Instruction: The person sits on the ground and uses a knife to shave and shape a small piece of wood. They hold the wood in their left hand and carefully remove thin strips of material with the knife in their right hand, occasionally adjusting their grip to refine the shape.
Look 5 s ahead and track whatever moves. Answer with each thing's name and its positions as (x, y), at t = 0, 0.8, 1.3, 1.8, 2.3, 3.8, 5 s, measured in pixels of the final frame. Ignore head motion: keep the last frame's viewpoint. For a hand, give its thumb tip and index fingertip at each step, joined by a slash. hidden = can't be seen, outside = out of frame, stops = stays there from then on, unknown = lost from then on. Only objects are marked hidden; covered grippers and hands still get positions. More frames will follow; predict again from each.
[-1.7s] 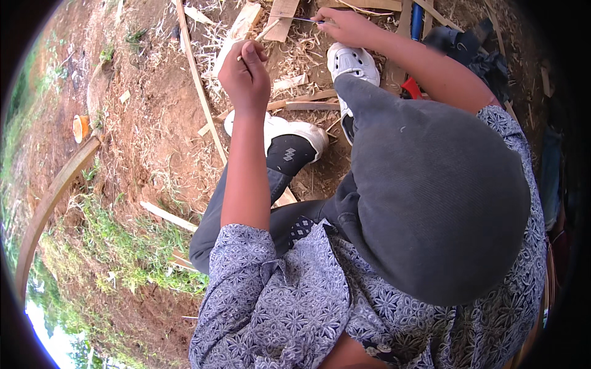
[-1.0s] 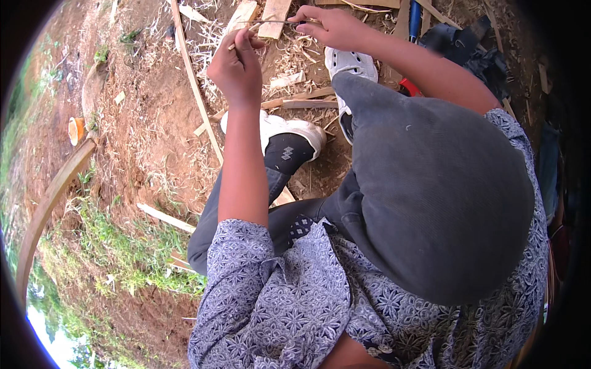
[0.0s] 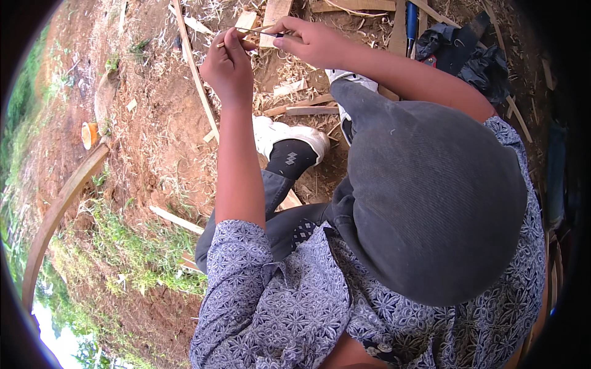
curved knife with wooden handle: (274, 35) (310, 30) (301, 38) (302, 41) (303, 45) (301, 40) hidden
thin whittled wooden stick: (244, 35) (237, 35) (265, 48) (291, 68) (292, 64) (286, 68) (275, 82)
left hand: (232, 31)/(240, 32) (212, 25)/(230, 30) (265, 59)/(270, 54) (283, 70)/(297, 71) (297, 64)/(302, 69) (289, 64)/(287, 70) (275, 79)/(277, 88)
right hand: (277, 43)/(271, 32) (315, 36)/(313, 26) (309, 46)/(296, 34) (312, 46)/(310, 39) (306, 49)/(316, 42) (300, 43)/(314, 36) outside

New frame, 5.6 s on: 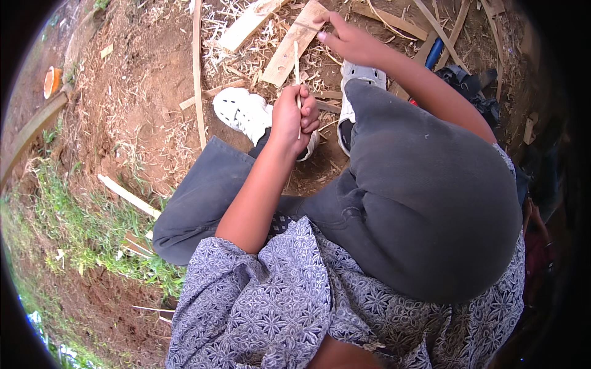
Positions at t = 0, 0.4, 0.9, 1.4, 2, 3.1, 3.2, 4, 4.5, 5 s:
curved knife with wooden handle: (319, 30) (314, 65) (314, 63) (317, 47) (318, 55) (310, 51) (305, 50) (306, 50) (476, 46) hidden
thin whittled wooden stick: (298, 88) (302, 79) (303, 80) (307, 80) (302, 78) (300, 77) (298, 75) (311, 95) (325, 67) (323, 60)
left hand: (299, 87)/(304, 94) (307, 87)/(313, 91) (310, 88)/(315, 92) (314, 88)/(320, 94) (310, 83)/(314, 89) (309, 84)/(312, 87) (307, 82)/(311, 85) (319, 117)/(308, 73) (327, 106)/(329, 103) (328, 98)/(334, 93)
right hand: (319, 38)/(318, 25) (320, 69)/(320, 64) (319, 68)/(320, 62) (317, 52)/(318, 53) (322, 59)/(325, 55) (311, 55)/(317, 49) (308, 53)/(313, 48) (306, 56)/(314, 57) (477, 62)/(463, 36) unknown

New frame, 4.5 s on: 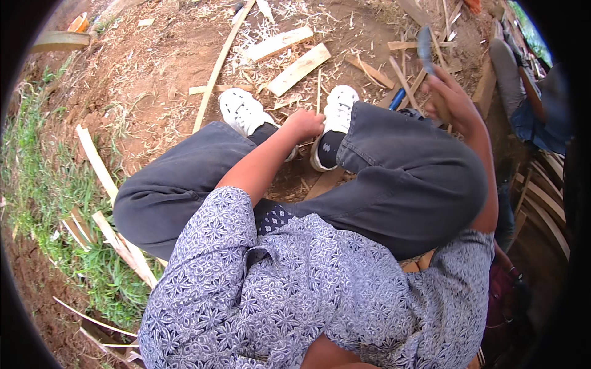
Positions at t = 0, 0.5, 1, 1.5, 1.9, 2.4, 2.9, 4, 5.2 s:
curved knife with wooden handle: (430, 72) (488, 79) (475, 82) (469, 62) (444, 33) (402, 40) (367, 100) (338, 119) (333, 124)
thin whittled wooden stick: (319, 97) (320, 90) (290, 97) (258, 106) (232, 114) (266, 78) (274, 115) (252, 92) (263, 117)
short flat wooden plank: (299, 69) (299, 69) (299, 69) (300, 83) (297, 104) (288, 127) (288, 127) (302, 94) (303, 117)
left hand: (313, 129)/(314, 127) (315, 122)/(320, 120) (305, 57)/(292, 48) (269, 102)/(267, 94) (266, 119)/(266, 114) (284, 86)/(286, 81) (274, 105)/(278, 107) (282, 110)/(279, 94) (289, 139)/(287, 122)
right hand: (430, 78)/(423, 70) (492, 83)/(482, 63) (475, 85)/(462, 64) (469, 68)/(450, 45) (443, 44)/(421, 21) (392, 55)/(398, 20) (362, 119)/(370, 87) (336, 127)/(332, 121) (329, 132)/(330, 122)

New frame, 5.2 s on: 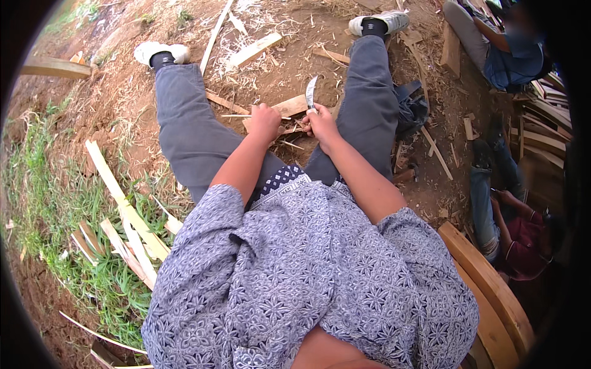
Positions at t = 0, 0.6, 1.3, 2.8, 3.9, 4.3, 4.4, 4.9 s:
curved knife with wooden handle: (310, 105) (310, 104) (303, 100) (302, 109) (278, 117) (266, 116) (277, 116) (272, 114)
thin whittled wooden stick: (249, 116) (242, 112) (305, 90) (253, 101) (259, 107) stops
left hand: (277, 132)/(272, 116) (283, 104)/(274, 95) outside (249, 98)/(247, 93) (255, 112)/(250, 112) (255, 111)/(251, 110) (255, 111)/(250, 110) (250, 110)/(246, 110)
right hand: (308, 112)/(309, 106) (301, 113)/(306, 106) (300, 112)/(302, 106) (300, 115)/(303, 109) (276, 122)/(275, 118) (276, 123)/(275, 118) (276, 122)/(277, 119) (273, 123)/(271, 120)

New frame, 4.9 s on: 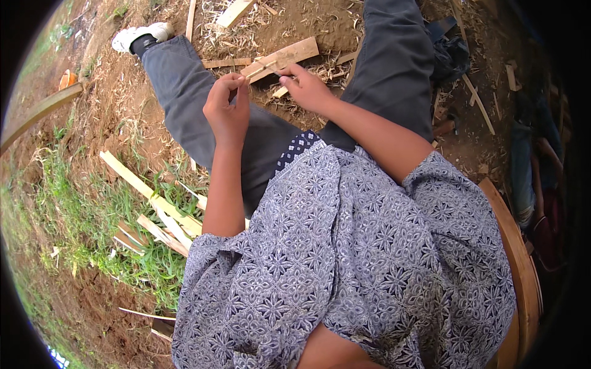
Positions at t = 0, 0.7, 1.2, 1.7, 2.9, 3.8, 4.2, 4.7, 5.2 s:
curved knife with wooden handle: (276, 73) (281, 72) (274, 74) (272, 75) (272, 79) (276, 74) (296, 74) (283, 77) (277, 75)
right hand: (279, 84)/(277, 79) (283, 80)/(283, 75) (279, 83)/(278, 76) (277, 84)/(277, 78) (280, 84)/(280, 78) (284, 83)/(284, 75) (291, 81)/(293, 76) (288, 89)/(287, 82) (288, 83)/(288, 77)

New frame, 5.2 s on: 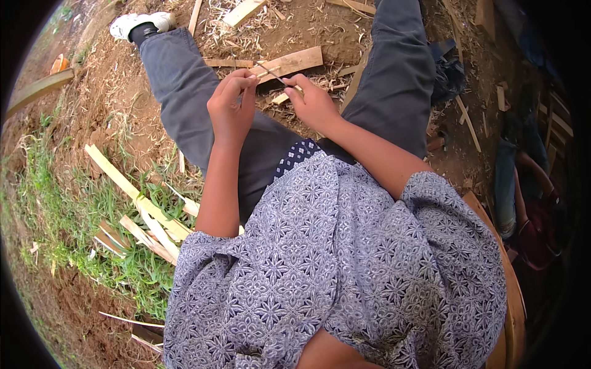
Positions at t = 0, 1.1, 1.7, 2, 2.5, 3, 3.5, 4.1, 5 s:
curved knife with wooden handle: (281, 80) (295, 82) (280, 80) (292, 80) (283, 81) (279, 83) (268, 83) (294, 86) (302, 88)
thin whittled wooden stick: (260, 76) (263, 73) (259, 73) (261, 73) (255, 71) (256, 71) (250, 70) (284, 90) (281, 93)
left hand: (255, 79)/(250, 81) (254, 79)/(247, 81) (249, 74)/(243, 79) (255, 76)/(248, 79) (244, 71)/(237, 75) (246, 74)/(238, 77) (235, 72)/(228, 75) (287, 119)/(284, 119) (287, 118)/(285, 117)
right hand: (291, 89)/(291, 83) (294, 89)/(294, 83) (290, 89)/(291, 83) (297, 87)/(299, 83) (291, 90)/(292, 84) (285, 92)/(285, 85) (276, 91)/(277, 84) (298, 93)/(295, 86) (299, 90)/(305, 91)

